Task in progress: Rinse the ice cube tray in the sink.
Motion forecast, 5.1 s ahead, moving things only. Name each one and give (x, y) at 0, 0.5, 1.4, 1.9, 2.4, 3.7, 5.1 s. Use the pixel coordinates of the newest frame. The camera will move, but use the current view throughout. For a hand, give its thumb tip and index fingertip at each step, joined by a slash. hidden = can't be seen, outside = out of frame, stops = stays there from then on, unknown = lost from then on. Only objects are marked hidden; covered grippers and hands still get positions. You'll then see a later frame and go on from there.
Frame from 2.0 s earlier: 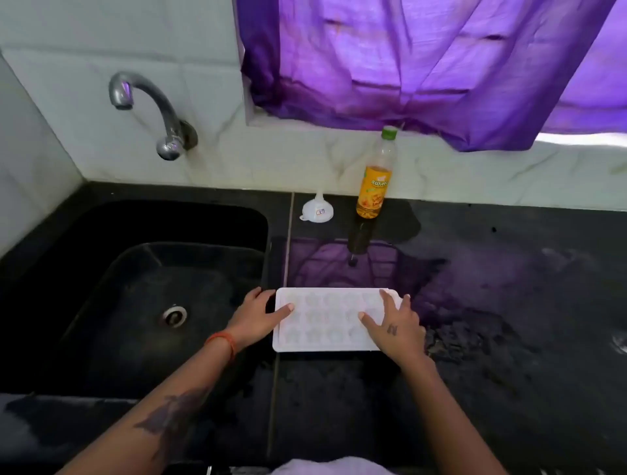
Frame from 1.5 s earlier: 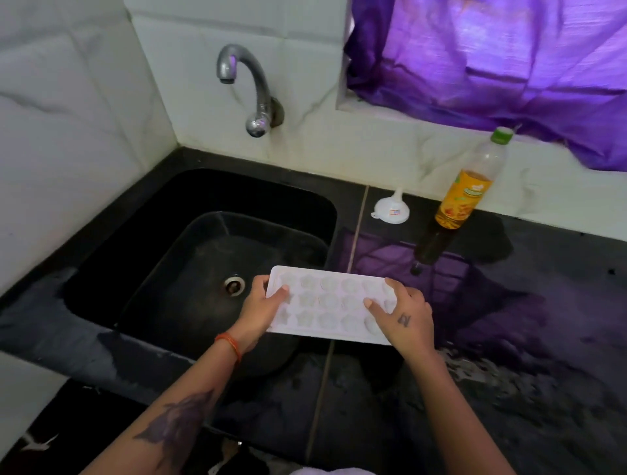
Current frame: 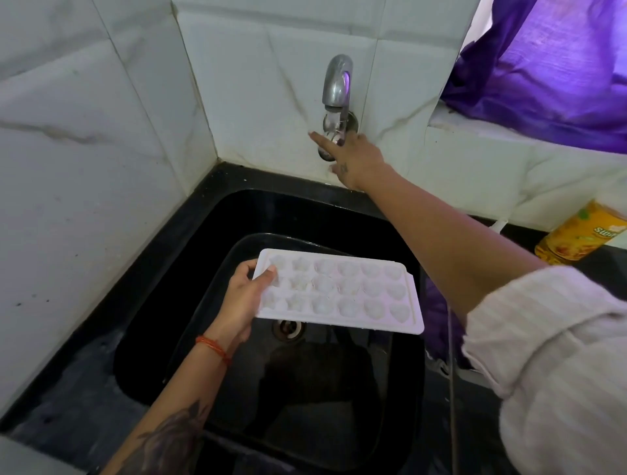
white ice cube tray: (337, 290) (343, 276) (308, 259) (284, 226) (344, 220) (316, 258) (365, 253)
left hand: (274, 265)/(270, 261) (277, 246)/(280, 247) (240, 246)/(243, 241) (212, 240)/(212, 228) (280, 253)/(279, 242) (253, 263)/(264, 250) (308, 237)/(311, 238)
right hand: (333, 165)/(317, 129) (394, 260)/(387, 258) (360, 249)/(358, 250) (337, 206)/(338, 203) (386, 188)/(392, 184) (382, 269)/(370, 248) (424, 248)/(428, 236)

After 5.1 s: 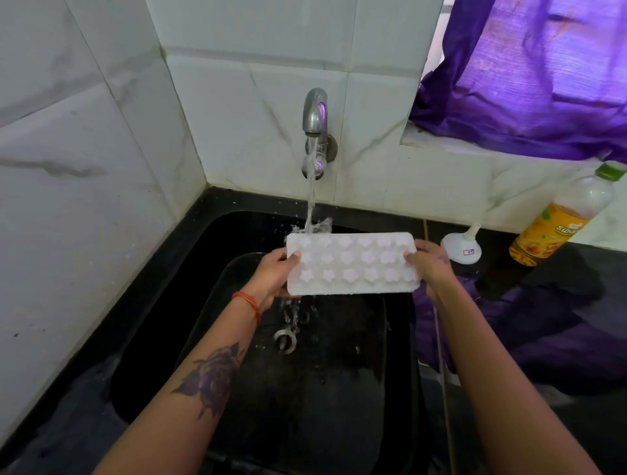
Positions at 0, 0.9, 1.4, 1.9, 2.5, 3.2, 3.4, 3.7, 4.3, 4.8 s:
white ice cube tray: (353, 263) (259, 253) (286, 288) (288, 290) (294, 292) (326, 287) (331, 268) (341, 304) (453, 347) (550, 417)
left hand: (298, 252)/(300, 253) (178, 251)/(210, 263) (230, 285)/(242, 275) (234, 284)/(250, 269) (232, 296)/(247, 271) (275, 308)/(268, 287) (267, 284)/(260, 258) (270, 322)/(268, 287) (376, 321)/(364, 300) (479, 387)/(464, 368)
right hand: (407, 255)/(410, 243) (311, 255)/(316, 226) (354, 227)/(333, 215) (300, 171)/(304, 165) (340, 289)/(357, 268) (366, 273)/(360, 244) (392, 262)/(386, 237) (410, 296)/(389, 281) (529, 343)/(540, 324) (622, 414)/(625, 399)

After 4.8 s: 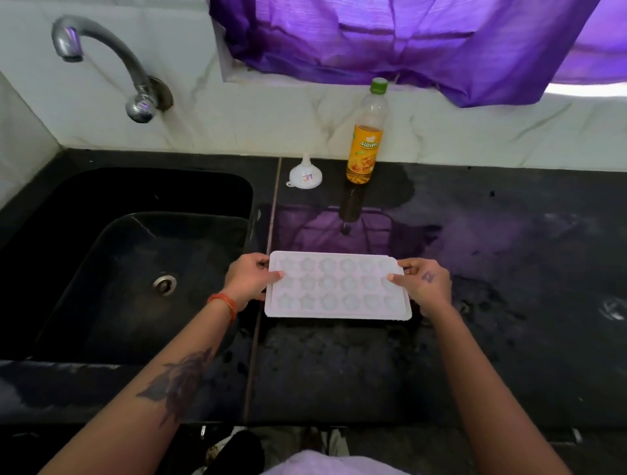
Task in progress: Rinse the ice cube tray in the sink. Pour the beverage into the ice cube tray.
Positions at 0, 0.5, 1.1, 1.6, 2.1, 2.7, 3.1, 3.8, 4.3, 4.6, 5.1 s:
beverage bottle with orange label: (366, 138) (366, 138) (366, 137) (371, 171) (377, 195) (373, 198) (381, 196) stops
green bottle cap: (378, 86) (378, 86) (377, 85) (392, 116) (392, 144) (386, 133) (401, 132) (402, 141) (404, 137) (403, 136) (439, 130)
left hand: (282, 273)/(277, 263) (296, 232)/(285, 219) (339, 231)/(343, 205) (337, 211)/(322, 179) (385, 219)/(367, 191) (392, 200)/(368, 176) (402, 203)/(380, 173) (399, 208)/(379, 176) stops
right hand: (387, 273)/(396, 264) (383, 242)/(395, 235) (350, 122)/(387, 102) (356, 154)/(393, 135) (365, 172)/(400, 146) (371, 141)/(378, 135) (381, 141)/(397, 136) (394, 147)/(382, 137) (394, 149)/(379, 140) (385, 152)/(381, 122) (425, 148)/(426, 122)

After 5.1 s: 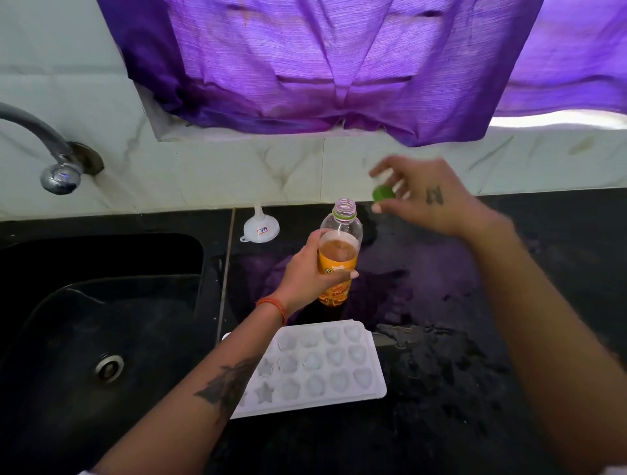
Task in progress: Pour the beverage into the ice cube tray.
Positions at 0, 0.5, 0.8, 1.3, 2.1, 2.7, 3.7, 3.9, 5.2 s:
beverage bottle with orange label: (338, 256) (337, 258) (338, 255) (340, 254) (314, 260) (305, 275) (325, 292) (328, 293) (319, 292)
green bottle cap: (383, 194) (371, 321) stops
small white funnel: (261, 227) (261, 227) (261, 227) (256, 228) (245, 291) (232, 308) (233, 327) stops
left hand: (359, 274)/(334, 234) (305, 281)/(296, 260) (265, 236)/(268, 204) (249, 218)/(252, 211) (251, 311)/(223, 259) (234, 323)/(214, 292) (237, 358)/(221, 311) (238, 357)/(223, 309) (241, 357)/(226, 303)
right hand: (373, 209)/(370, 179) (350, 305)/(364, 267) (309, 274)/(358, 223) (312, 268)/(346, 238) (282, 291)/(310, 240) (273, 318)/(302, 250) (326, 313)/(317, 266) (330, 309)/(315, 267) (316, 314)/(307, 269)

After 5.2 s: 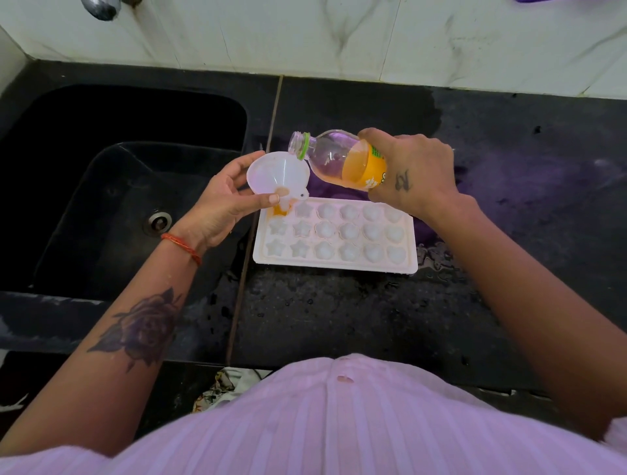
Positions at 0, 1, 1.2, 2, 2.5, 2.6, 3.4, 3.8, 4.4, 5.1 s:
beverage bottle with orange label: (367, 164) (403, 179) (402, 177) (405, 177) (404, 178) (404, 176) (430, 189) (430, 186) (425, 186) (455, 196)
small white funnel: (278, 176) (302, 181) (302, 180) (303, 175) (302, 178) (301, 178) (327, 179) (326, 182) (327, 178) (352, 182)
left hand: (283, 204)/(270, 158) (303, 207)/(295, 164) (303, 205)/(294, 163) (305, 198)/(295, 157) (302, 204)/(295, 161) (302, 203)/(294, 160) (327, 205)/(320, 162) (323, 208)/(320, 164) (325, 203)/(320, 160) (351, 208)/(346, 164)
right hand: (361, 183)/(361, 132) (396, 188)/(390, 142) (396, 185)/(387, 138) (399, 188)/(396, 139) (394, 186)/(390, 139) (395, 187)/(389, 140) (419, 194)/(419, 150) (416, 192)/(413, 145) (414, 198)/(416, 147) (450, 202)/(443, 158)

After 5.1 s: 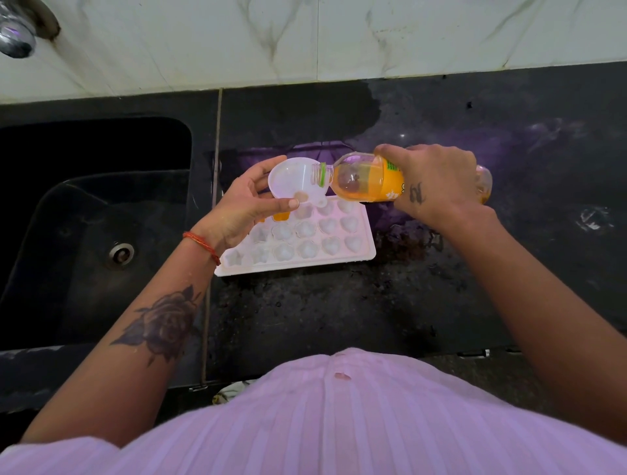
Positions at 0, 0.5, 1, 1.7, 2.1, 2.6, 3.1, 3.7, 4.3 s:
beverage bottle with orange label: (395, 178) (397, 176) (397, 176) (427, 181) (427, 178) (423, 178) (438, 181) (456, 182) (455, 179)
small white funnel: (297, 181) (299, 181) (304, 174) (326, 175) (326, 177) (325, 171) (342, 171) (351, 173) (351, 172)
left hand: (298, 206)/(289, 165) (299, 204)/(291, 165) (304, 199)/(295, 159) (324, 198)/(317, 159) (325, 197)/(318, 159) (324, 193)/(317, 154) (341, 194)/(334, 155) (349, 195)/(344, 157) (350, 195)/(344, 155)
right hand: (391, 185)/(377, 145) (392, 182)/(378, 141) (389, 193)/(385, 141) (415, 186)/(410, 146) (418, 182)/(411, 142) (406, 191)/(408, 144) (421, 193)/(427, 146) (444, 187)/(440, 146) (443, 188)/(440, 143)

